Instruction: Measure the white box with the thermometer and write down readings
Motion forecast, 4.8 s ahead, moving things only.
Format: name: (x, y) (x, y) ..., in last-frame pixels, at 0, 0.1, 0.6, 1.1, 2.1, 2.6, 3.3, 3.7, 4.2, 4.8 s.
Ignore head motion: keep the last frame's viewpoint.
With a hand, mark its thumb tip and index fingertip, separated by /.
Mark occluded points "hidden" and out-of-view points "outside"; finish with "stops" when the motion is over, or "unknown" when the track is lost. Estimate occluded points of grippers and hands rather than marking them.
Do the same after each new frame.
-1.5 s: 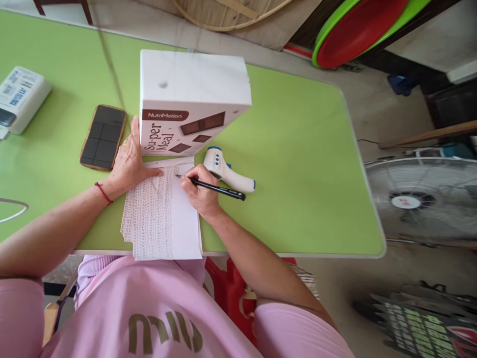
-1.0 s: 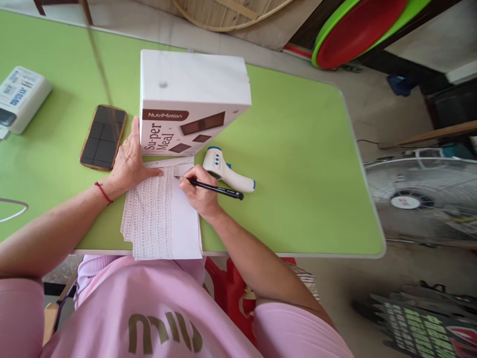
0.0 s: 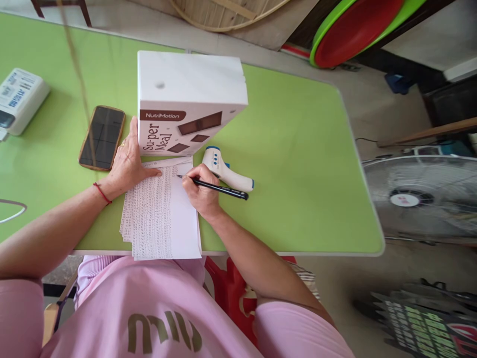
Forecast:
black pen: (213, 187) (213, 186) (215, 187) (211, 186) (152, 204) stops
white and blue infrared thermometer: (225, 172) (225, 172) (225, 172) (225, 172) (225, 172) (220, 169) (196, 172) (189, 170) stops
left hand: (164, 175)/(143, 122) (163, 175)/(144, 123) (165, 175)/(144, 122) (165, 175)/(144, 123) (148, 151)/(140, 117) (145, 146)/(143, 118) (152, 148)/(147, 126) (150, 147)/(148, 132) stops
right hand: (184, 175)/(190, 182) (185, 175)/(190, 182) (185, 176)/(191, 183) (182, 176)/(188, 183) (171, 191)/(166, 193) (212, 179)/(219, 158) (183, 184)/(183, 178) (172, 181)/(176, 179) stops

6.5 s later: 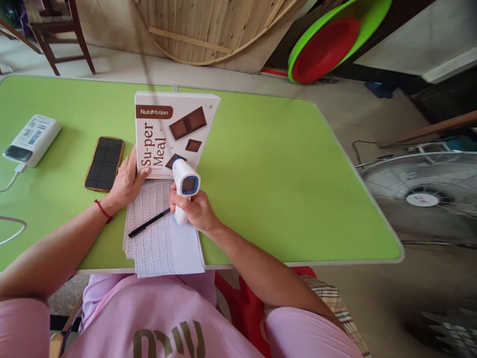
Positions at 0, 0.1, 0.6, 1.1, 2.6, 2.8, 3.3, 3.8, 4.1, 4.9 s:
black pen: (154, 220) (154, 220) (154, 220) (154, 220) (154, 220) (161, 202) (210, 199) (203, 202) stops
white and blue infrared thermometer: (184, 188) (184, 188) (184, 188) (188, 186) (224, 185) stops
left hand: (150, 169)/(148, 157) (150, 169)/(148, 156) (150, 170)/(147, 154) (149, 170)/(145, 149) (158, 186)/(140, 147) stops
right hand: (170, 196)/(174, 196) (170, 196)/(174, 196) (170, 197)/(174, 194) (173, 195)/(178, 193) (170, 209)/(167, 211) (179, 200)/(178, 202) (179, 195)/(185, 197) (178, 194)/(183, 201) stops

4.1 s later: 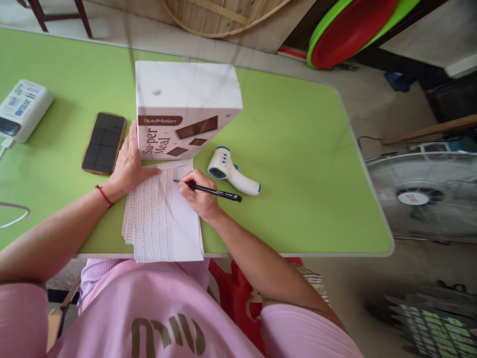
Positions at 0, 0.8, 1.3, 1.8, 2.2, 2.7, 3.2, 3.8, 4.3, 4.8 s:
black pen: (208, 190) (209, 189) (211, 189) (210, 190) (214, 190) (212, 189) (213, 188) (215, 188) (182, 206) (156, 201)
left hand: (158, 172)/(143, 128) (158, 172)/(143, 126) (159, 172)/(143, 126) (159, 172)/(141, 126) (161, 172)/(144, 127) (162, 172)/(143, 126) (162, 172)/(144, 127) (158, 171)/(141, 125) (149, 156)/(143, 126) (148, 149)/(139, 120)
right hand: (180, 181)/(185, 188) (181, 181)/(185, 187) (181, 182)/(186, 188) (181, 181)/(186, 187) (184, 180)/(189, 186) (183, 181)/(188, 187) (185, 180)/(188, 186) (186, 179)/(189, 185) (191, 182)/(182, 184) (175, 194)/(174, 189)

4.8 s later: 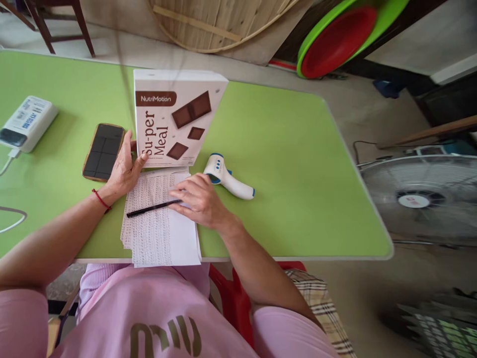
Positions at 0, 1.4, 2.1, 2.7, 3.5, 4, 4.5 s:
white and blue infrared thermometer: (226, 179) (183, 176) stops
left hand: (146, 157)/(138, 130) (143, 156)/(145, 142) stops
right hand: (173, 199)/(172, 195) (166, 184)/(172, 181) (162, 183)/(167, 180) (162, 183)/(166, 182) stops

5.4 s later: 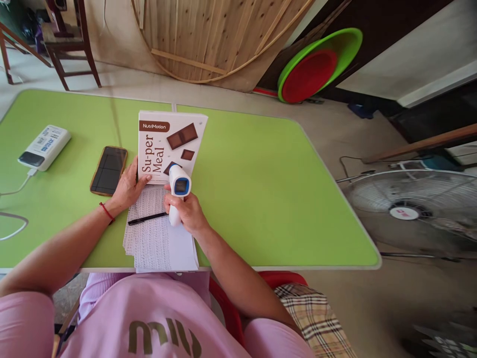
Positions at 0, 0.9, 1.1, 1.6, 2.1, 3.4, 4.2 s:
black pen: (151, 217) (151, 217) (151, 217) (155, 216) (215, 199) (188, 199) (190, 198)
white and blue infrared thermometer: (178, 190) (217, 189) stops
left hand: (150, 176)/(148, 161) (150, 179)/(143, 155) (151, 183)/(138, 154) (154, 195)/(136, 159) (154, 195)/(134, 157) (157, 199)/(140, 164) (157, 199)/(140, 164)
right hand: (164, 196)/(167, 191) (211, 198)/(214, 184) (212, 196)/(216, 180) (172, 214)/(170, 216) (193, 195)/(196, 196) (177, 195)/(182, 201) (179, 195)/(184, 200)

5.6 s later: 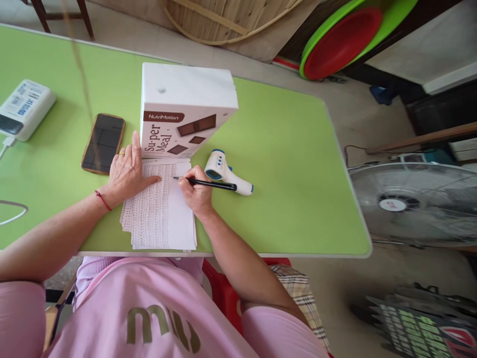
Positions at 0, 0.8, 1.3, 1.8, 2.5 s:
black pen: (206, 182) (208, 181) (208, 182) (209, 181) (159, 198)
left hand: (155, 180)/(137, 139) (155, 179)/(137, 138) (155, 180)/(138, 138) (155, 180)/(138, 139) (149, 160)/(130, 120)
right hand: (183, 176)/(187, 183) (185, 176)/(189, 183) (183, 175)/(188, 182) (185, 175)/(189, 181) (176, 186)/(168, 189)

